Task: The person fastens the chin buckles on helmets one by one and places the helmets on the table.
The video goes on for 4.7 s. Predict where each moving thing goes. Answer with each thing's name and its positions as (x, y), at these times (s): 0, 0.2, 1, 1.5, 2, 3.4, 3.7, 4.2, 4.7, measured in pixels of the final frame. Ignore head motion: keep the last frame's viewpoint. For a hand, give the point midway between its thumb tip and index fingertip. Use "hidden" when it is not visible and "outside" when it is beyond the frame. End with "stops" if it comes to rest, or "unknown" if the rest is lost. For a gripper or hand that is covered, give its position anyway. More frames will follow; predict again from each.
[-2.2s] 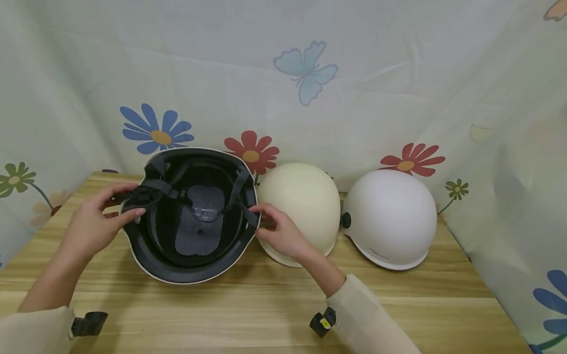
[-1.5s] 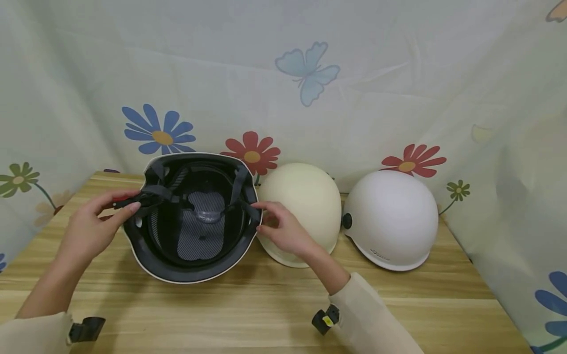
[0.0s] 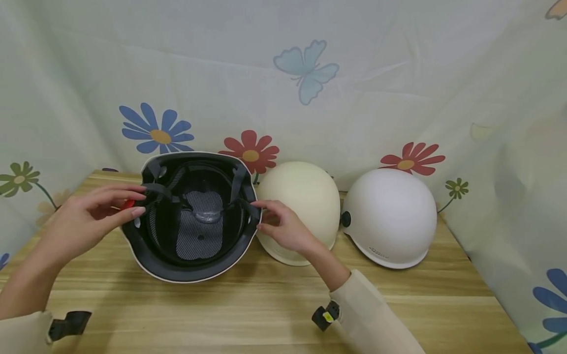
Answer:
left hand: (144, 205) (147, 206) (144, 202) (140, 196) (137, 200) (129, 202) stops
right hand: (250, 215) (250, 215) (250, 215) (250, 215) (249, 214) (236, 198) (224, 204) (224, 211) (221, 223)

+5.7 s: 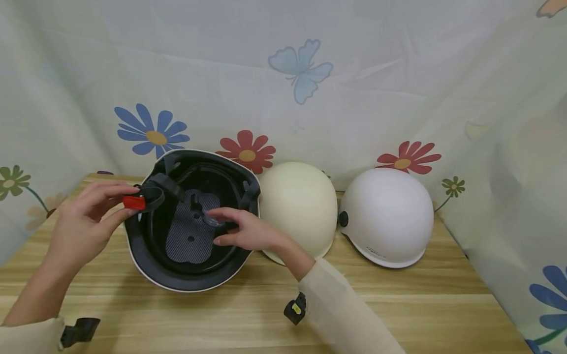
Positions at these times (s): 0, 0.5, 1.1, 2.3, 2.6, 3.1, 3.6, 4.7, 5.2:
white helmet with red chin buckle: (192, 219) (192, 219) (188, 217) (181, 215) (178, 215) (181, 218) (181, 221) (176, 215) (176, 214)
left hand: (133, 201) (134, 201) (130, 201) (130, 201) (134, 204) (146, 212) (150, 218) (153, 218) (157, 217)
right hand: (208, 227) (208, 229) (214, 227) (233, 210) (236, 208) (242, 212) (237, 218) (236, 210) (230, 210)

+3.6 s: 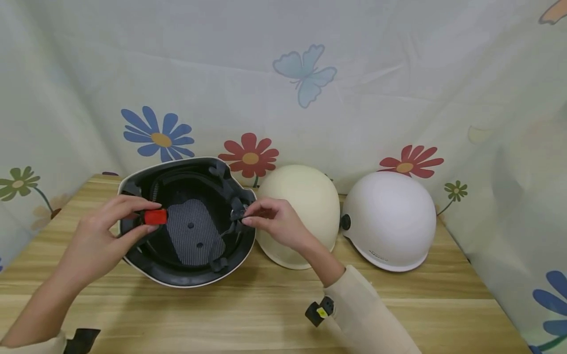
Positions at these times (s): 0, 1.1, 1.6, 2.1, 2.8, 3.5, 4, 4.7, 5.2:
left hand: (155, 219) (159, 219) (162, 218) (159, 219) (163, 221) (179, 229) (184, 231) stops
right hand: (241, 220) (239, 212) (234, 212) (229, 216) (210, 236) (209, 231) stops

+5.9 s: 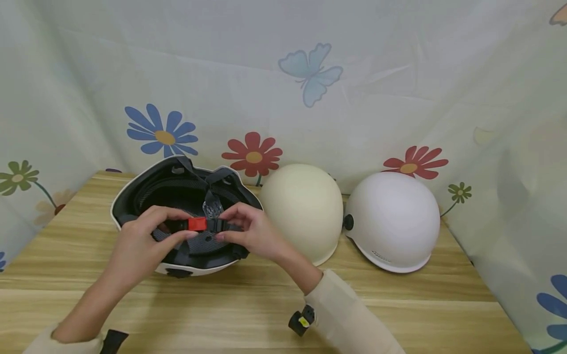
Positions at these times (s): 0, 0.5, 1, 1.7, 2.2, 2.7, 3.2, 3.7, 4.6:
left hand: (187, 226) (189, 225) (188, 226) (188, 222) (190, 221) (192, 225) (190, 257) (177, 253) (197, 256)
right hand: (216, 227) (216, 226) (216, 227) (216, 229) (210, 230) (214, 223) (237, 215) (243, 230) (234, 233)

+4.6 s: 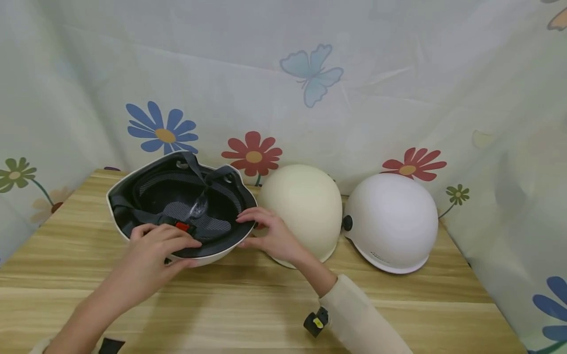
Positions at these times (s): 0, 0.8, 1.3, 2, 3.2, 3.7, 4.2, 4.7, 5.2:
left hand: (197, 254) (200, 253) (192, 248) (182, 223) (123, 189) (136, 198) (138, 205) (139, 211) (140, 212)
right hand: (234, 232) (232, 233) (237, 223) (247, 215) (247, 216) (249, 217) (246, 219) stops

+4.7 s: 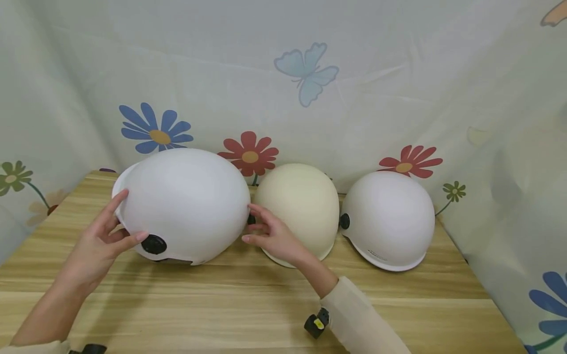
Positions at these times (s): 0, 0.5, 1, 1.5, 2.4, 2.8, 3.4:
white helmet with red chin buckle: (183, 206) (184, 204) (185, 206) (187, 208) (192, 205) (194, 203) hidden
left hand: (135, 211) (137, 211) (137, 215) (140, 220) (146, 212) (149, 209) unknown

